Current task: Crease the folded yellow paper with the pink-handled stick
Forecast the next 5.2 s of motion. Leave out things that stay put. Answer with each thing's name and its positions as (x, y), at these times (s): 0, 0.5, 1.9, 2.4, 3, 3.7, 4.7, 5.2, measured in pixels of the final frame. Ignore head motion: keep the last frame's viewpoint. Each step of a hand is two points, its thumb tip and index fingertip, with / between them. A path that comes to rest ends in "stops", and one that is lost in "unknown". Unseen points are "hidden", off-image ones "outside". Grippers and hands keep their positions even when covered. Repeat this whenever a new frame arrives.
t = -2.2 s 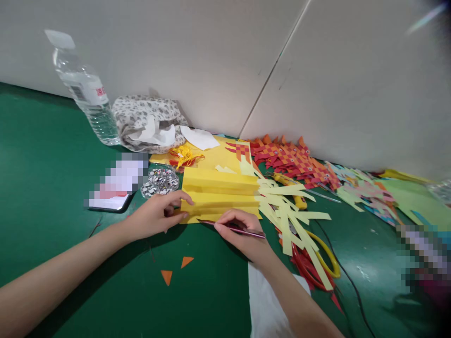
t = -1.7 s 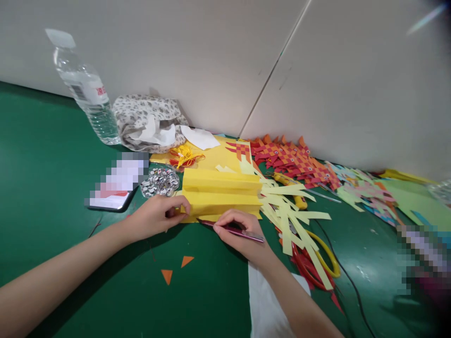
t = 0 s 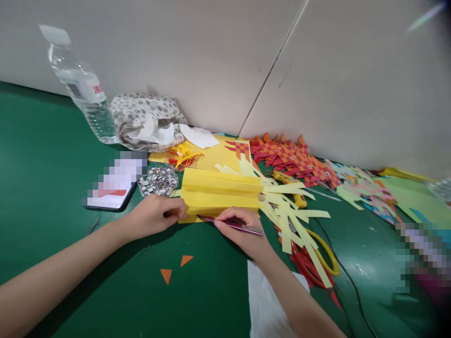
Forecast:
pink-handled stick: (230, 225) (245, 221) (228, 223) (229, 223) (242, 221) (242, 222) (231, 224) (246, 222)
right hand: (215, 222)/(216, 224) (229, 216)/(233, 220) (214, 223)/(215, 223) (215, 223)/(217, 224) (225, 218)/(229, 220) (225, 218)/(228, 221) (217, 222)/(218, 224) (230, 217)/(236, 221)

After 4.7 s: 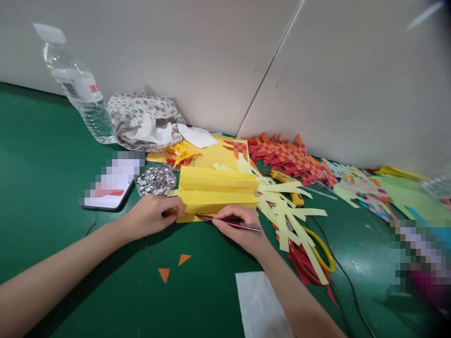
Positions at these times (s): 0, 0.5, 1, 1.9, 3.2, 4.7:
pink-handled stick: (229, 223) (244, 220) (255, 217) (255, 216) (241, 221) (242, 222)
right hand: (215, 221)/(216, 223) (228, 216)/(233, 220) (238, 213)/(245, 217) (238, 212)/(243, 216) (224, 215)/(229, 219) (227, 217)/(230, 220)

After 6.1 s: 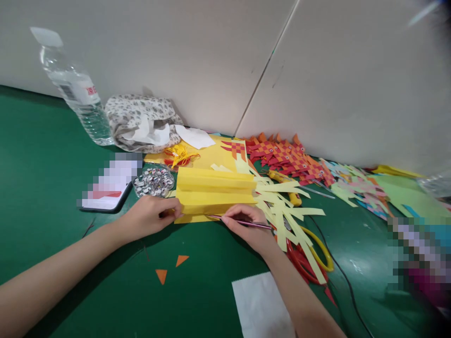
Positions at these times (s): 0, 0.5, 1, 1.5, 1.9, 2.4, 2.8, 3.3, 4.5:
pink-handled stick: (239, 222) (248, 220) (250, 221) (244, 220) (257, 218) (252, 218) (257, 217) (253, 213) (243, 216)
accordion-folded yellow paper: (215, 194) (215, 194) (215, 195) (216, 194) (215, 195) (215, 194) (208, 193) (208, 197) (208, 200)
left hand: (171, 213)/(174, 218) (171, 212)/(173, 218) (173, 212)/(174, 219) (172, 213)/(173, 219) (172, 212)/(173, 219) (174, 212)/(173, 219) (170, 199)/(165, 195) (210, 244)/(218, 234) (201, 227)/(201, 229)
right hand: (222, 219)/(225, 221) (232, 217)/(238, 221) (234, 215)/(238, 220) (228, 217)/(232, 221) (240, 215)/(246, 219) (235, 215)/(240, 219) (238, 212)/(242, 216) (237, 205)/(239, 210) (232, 210)/(235, 214)

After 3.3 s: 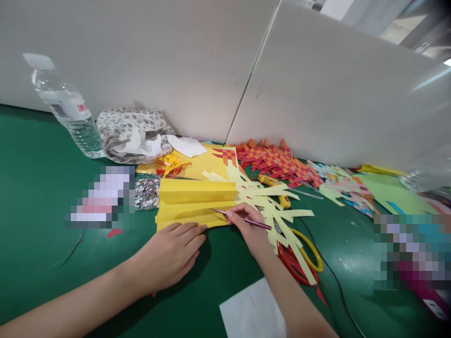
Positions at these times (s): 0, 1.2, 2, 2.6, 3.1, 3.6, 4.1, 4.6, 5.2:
pink-handled stick: (241, 218) (232, 221) (231, 221) (235, 221) (236, 222) (235, 225) (239, 227) stops
left hand: (200, 251)/(209, 240) (191, 235)/(192, 237) (191, 236)/(194, 237) (191, 236)/(194, 237) (191, 223)/(192, 216) (184, 216)/(184, 217) (187, 223)/(189, 219) (179, 216)/(185, 216) (186, 221)/(188, 221)
right hand: (226, 211)/(229, 215) (220, 216)/(225, 220) (227, 219)/(232, 220) (230, 220)/(236, 222) (232, 218)/(226, 215) (224, 227)/(221, 226) (224, 227)/(223, 230) (219, 226)/(219, 230) (222, 225)/(224, 231)

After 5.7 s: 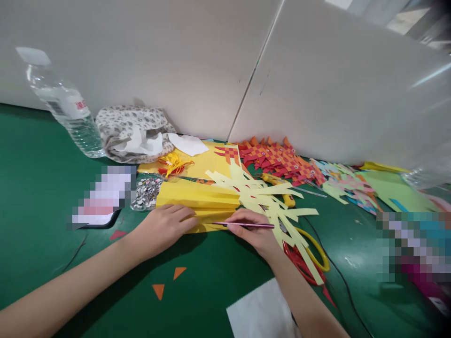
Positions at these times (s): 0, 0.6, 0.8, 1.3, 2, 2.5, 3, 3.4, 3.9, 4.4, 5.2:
pink-handled stick: (240, 223) (237, 226) (241, 225) (250, 223) (244, 224) (239, 219) (237, 218) (246, 216) (254, 215) (236, 218) (240, 217)
right hand: (228, 226)/(226, 224) (226, 228)/(224, 226) (229, 225)/(228, 225) (236, 223)/(238, 224) (231, 221)/(235, 224) (224, 216)/(230, 222) (225, 215)/(230, 222) (233, 211)/(240, 219) (238, 209)/(244, 218) (223, 215)/(228, 221) (227, 213)/(232, 220)

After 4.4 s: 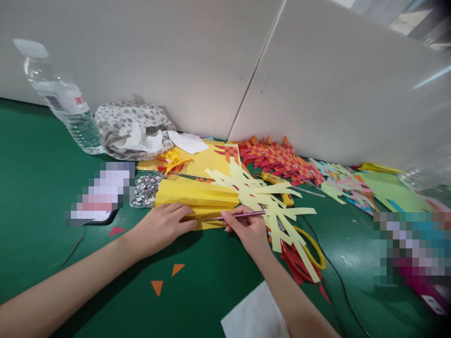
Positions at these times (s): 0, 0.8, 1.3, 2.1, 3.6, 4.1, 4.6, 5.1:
pink-handled stick: (235, 216) (239, 215) (237, 216) (253, 213) (271, 210) (276, 212) (245, 213) (257, 211)
right hand: (222, 212)/(227, 219) (226, 211)/(231, 218) (223, 212)/(229, 219) (238, 208)/(244, 217) (257, 203)/(264, 213) (262, 203)/(267, 214) (233, 209)/(238, 216) (244, 206)/(249, 215)

